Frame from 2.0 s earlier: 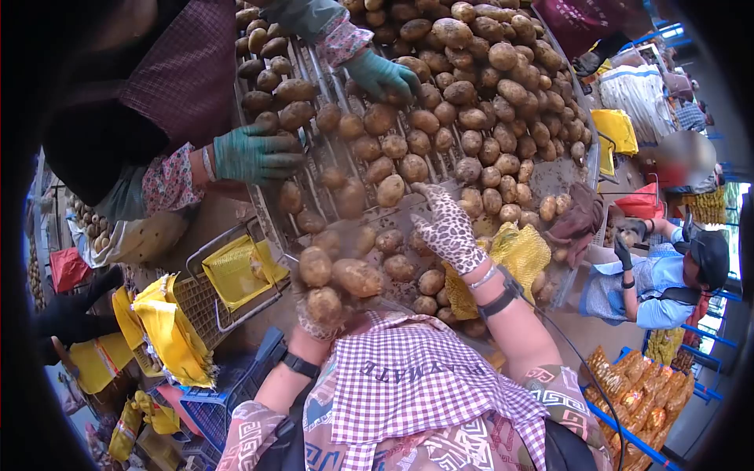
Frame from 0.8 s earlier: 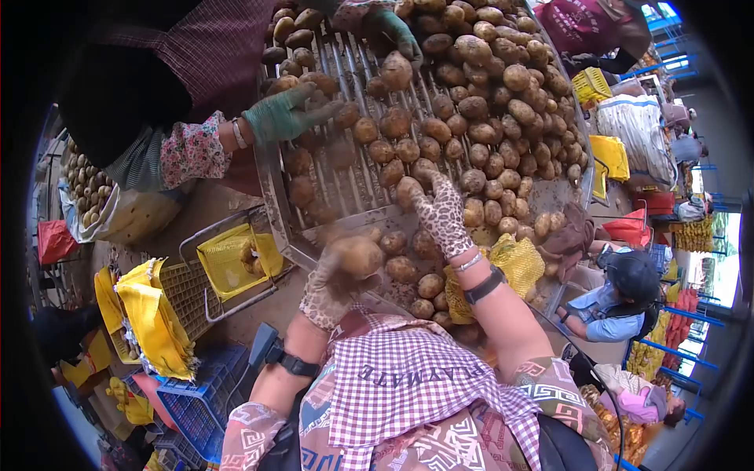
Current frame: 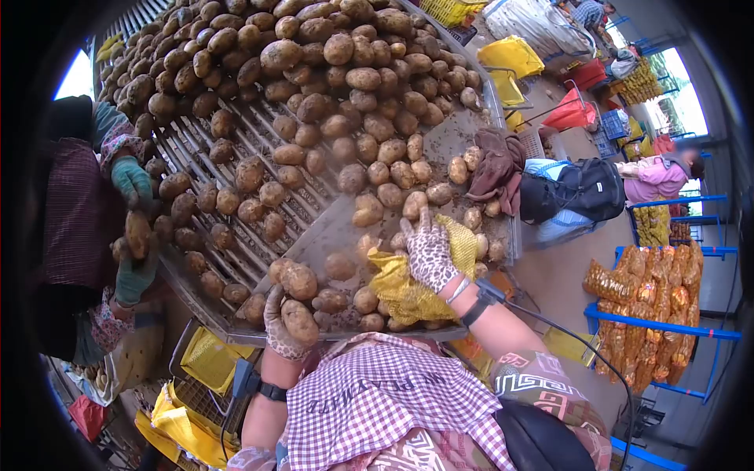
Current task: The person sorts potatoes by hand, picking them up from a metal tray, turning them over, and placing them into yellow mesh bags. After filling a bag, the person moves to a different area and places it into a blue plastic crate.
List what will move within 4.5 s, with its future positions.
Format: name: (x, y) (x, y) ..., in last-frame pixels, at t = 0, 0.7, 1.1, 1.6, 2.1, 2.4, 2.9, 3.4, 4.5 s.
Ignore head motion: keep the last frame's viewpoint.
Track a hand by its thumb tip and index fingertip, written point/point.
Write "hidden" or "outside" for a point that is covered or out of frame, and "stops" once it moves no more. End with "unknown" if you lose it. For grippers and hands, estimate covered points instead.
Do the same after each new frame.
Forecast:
crumpled yellow mesh wad: (422, 278) (422, 278) (422, 278) (422, 278) (422, 278) (422, 278) (422, 278) (415, 287) (412, 294)
oblong potato: (299, 321) (317, 312) (322, 281) (314, 313) (278, 346) (230, 416) hidden hidden hidden
round potato: (298, 280) (313, 270) (311, 238) (303, 271) (261, 310) (205, 396) hidden hidden hidden
oval potato: hidden (387, 166) (346, 231) (333, 282) (290, 313) (223, 391) hidden hidden hidden
large brown potato: hidden hidden hidden (375, 126) (335, 245) (236, 369) hidden hidden hidden
left hand: (272, 284)/(305, 270) (287, 271)/(325, 262) (286, 240)/(328, 221) (277, 274)/(315, 256) (235, 317)/(269, 285) (195, 405)/(202, 377) (204, 396)/(209, 389) (390, 339)/(394, 290) (335, 272)/(328, 245)
right hand: (402, 248)/(409, 217) (396, 178)/(395, 151) (370, 205)/(375, 176) (364, 133)/(397, 116) (342, 213)/(314, 230) (224, 354)/(221, 352) (316, 278)/(323, 245) (397, 298)/(399, 279) (368, 158)/(380, 135)

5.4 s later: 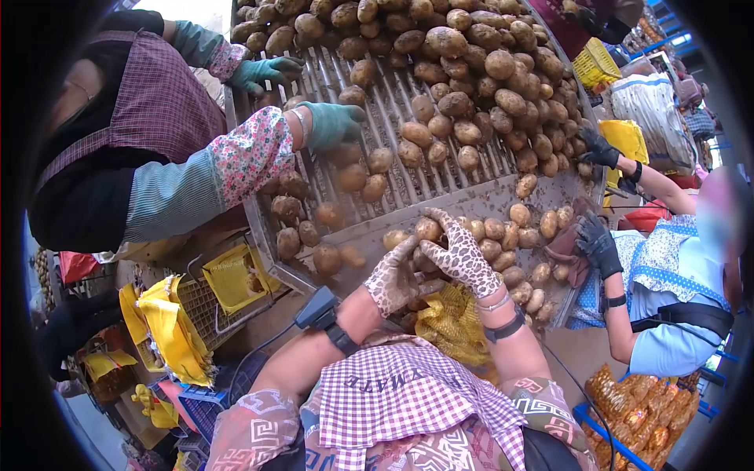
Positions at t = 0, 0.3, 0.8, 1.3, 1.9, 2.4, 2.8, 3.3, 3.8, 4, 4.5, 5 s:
yellow mesh bag of potatoes: (239, 278) (239, 278) (239, 278) (239, 278) (239, 278) (238, 279) (246, 274) (228, 260) (231, 252) (215, 259) (198, 265) (194, 258)
round potato: (429, 231) (401, 292) (378, 283) (277, 339) hidden hidden hidden hidden hidden hidden hidden hidden
oblong potato: hidden (470, 158) (471, 166) (293, 310) hidden hidden hidden hidden hidden hidden hidden hidden
left hand: (414, 236)/(436, 237) (392, 256)/(412, 268) (374, 254)/(393, 236) (266, 308)/(295, 296) (197, 303)/(202, 298) (220, 289)/(223, 290) (231, 285)/(237, 286) (215, 273)/(222, 277) (208, 272)/(215, 272) (199, 271)/(202, 270) (180, 251)/(186, 260) (182, 249)/(183, 241)
right hand: (426, 242)/(431, 210) (461, 158)/(475, 145) (490, 153)/(472, 155) (306, 328)/(303, 293) (252, 355)/(257, 339) (236, 327)/(239, 321) (226, 321)/(226, 317) (225, 357)/(240, 362) (231, 264)/(242, 269) (213, 283)/(213, 290) (197, 284)/(195, 295) (193, 277)/(192, 283)

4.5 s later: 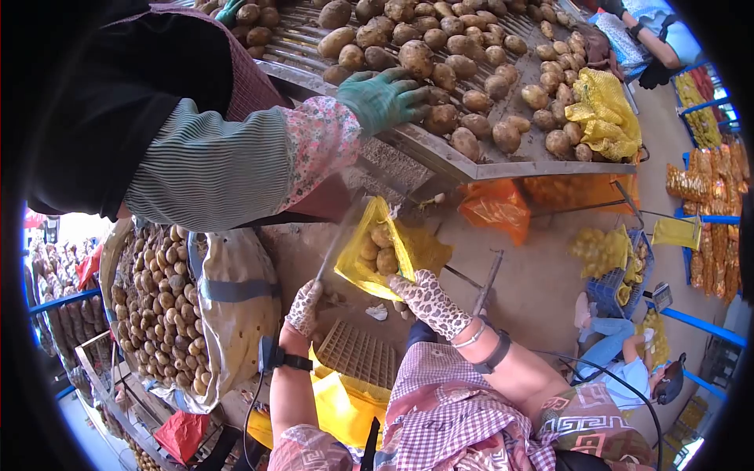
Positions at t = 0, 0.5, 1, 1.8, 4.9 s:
yellow mesh bag of potatoes: (379, 250) (364, 250) (396, 316) (485, 362) (616, 283)
left hand: (318, 283)/(332, 289) (311, 291)/(307, 279) (359, 340)/(338, 320) (454, 373)/(437, 370) (558, 348)/(552, 349)
right hand: (390, 278)/(393, 296) (378, 276)/(377, 288) (374, 366)/(377, 365) (503, 374)/(501, 375) (611, 326)/(603, 326)

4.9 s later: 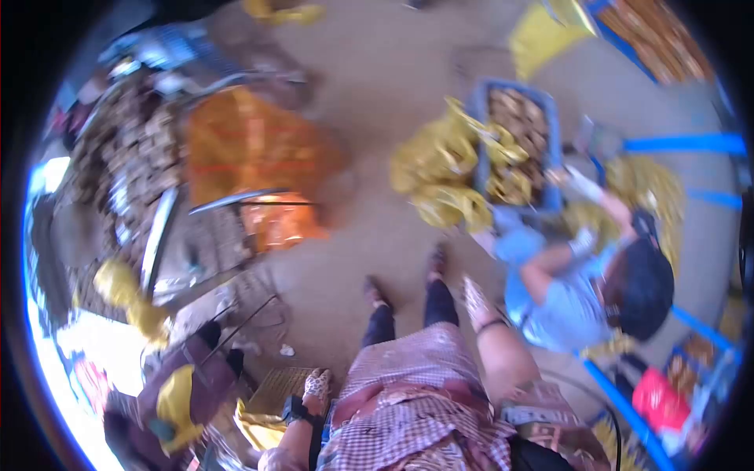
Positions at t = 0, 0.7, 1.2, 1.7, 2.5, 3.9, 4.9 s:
crumpled yellow mesh wad: (130, 300) (130, 300) (130, 300) (139, 296) (113, 249) stops
left hand: (328, 369)/(331, 367) (328, 413)/(337, 412) (264, 421)/(266, 417) (266, 400)/(272, 397) (257, 397)/(262, 393) (235, 394)/(239, 383) (205, 370)/(209, 362)
right hand: (467, 275)/(460, 277) (344, 262)/(350, 261) (172, 345)/(154, 334) (134, 290)/(128, 279) (140, 379)/(133, 382) (149, 336)/(145, 335) (144, 275)/(135, 266)

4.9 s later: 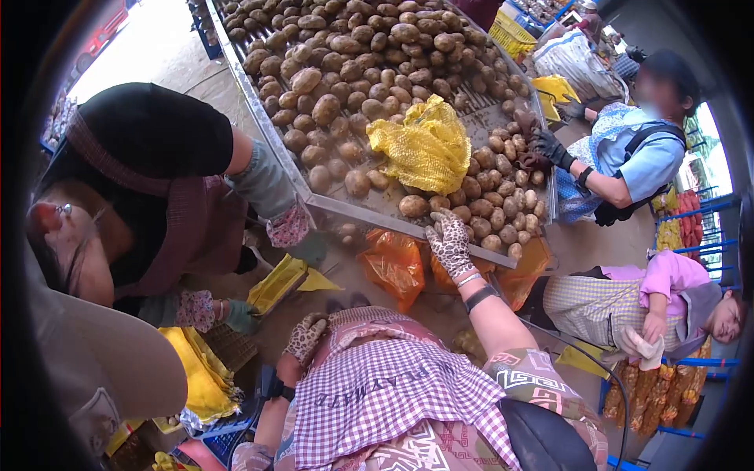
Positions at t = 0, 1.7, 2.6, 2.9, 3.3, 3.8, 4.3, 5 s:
crumpled yellow mesh wad: (422, 145) (407, 207) (480, 234) (359, 173) (431, 185) (308, 195) (303, 222) (369, 184)
left hand: (323, 322)/(324, 316) (409, 193)/(410, 192) (478, 231)/(480, 216) (365, 172)/(352, 154) (421, 198)/(420, 169) (301, 213)/(283, 210) (297, 228)/(304, 221) (367, 194)/(351, 189)
right hand: (429, 229)/(435, 213) (427, 215)/(427, 201) (501, 226)/(503, 225) (475, 177)/(479, 158) (402, 120)/(394, 111) (323, 167)/(309, 158) (337, 147)/(326, 134) (370, 163)/(361, 159)

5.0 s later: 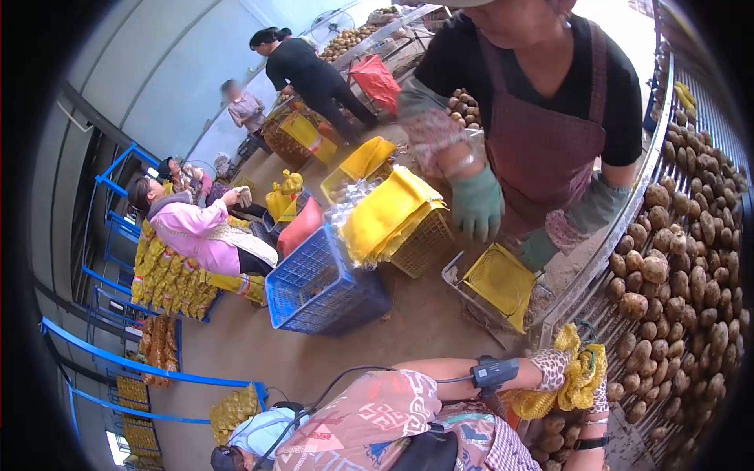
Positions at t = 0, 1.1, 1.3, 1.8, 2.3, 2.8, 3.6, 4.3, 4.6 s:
crumpled yellow mesh wad: (571, 374) (576, 410) (586, 417) (585, 402) (567, 358) (567, 382) (543, 433) (549, 427) (544, 425)
left hand: (556, 380)/(562, 362) (556, 434)/(567, 423) (560, 439)/(572, 429) (593, 397)/(602, 381) (566, 367)/(576, 352) (559, 400)/(574, 379) (527, 452)/(538, 437) (537, 440)/(554, 426) (560, 428)/(570, 415)
right hand: (588, 372)/(592, 362) (585, 410)/(597, 396) (586, 426)/(597, 414) (616, 455)/(619, 452) (630, 420)/(646, 412) outside/(574, 470) outside (600, 435)/(623, 424) (613, 422)/(626, 415)

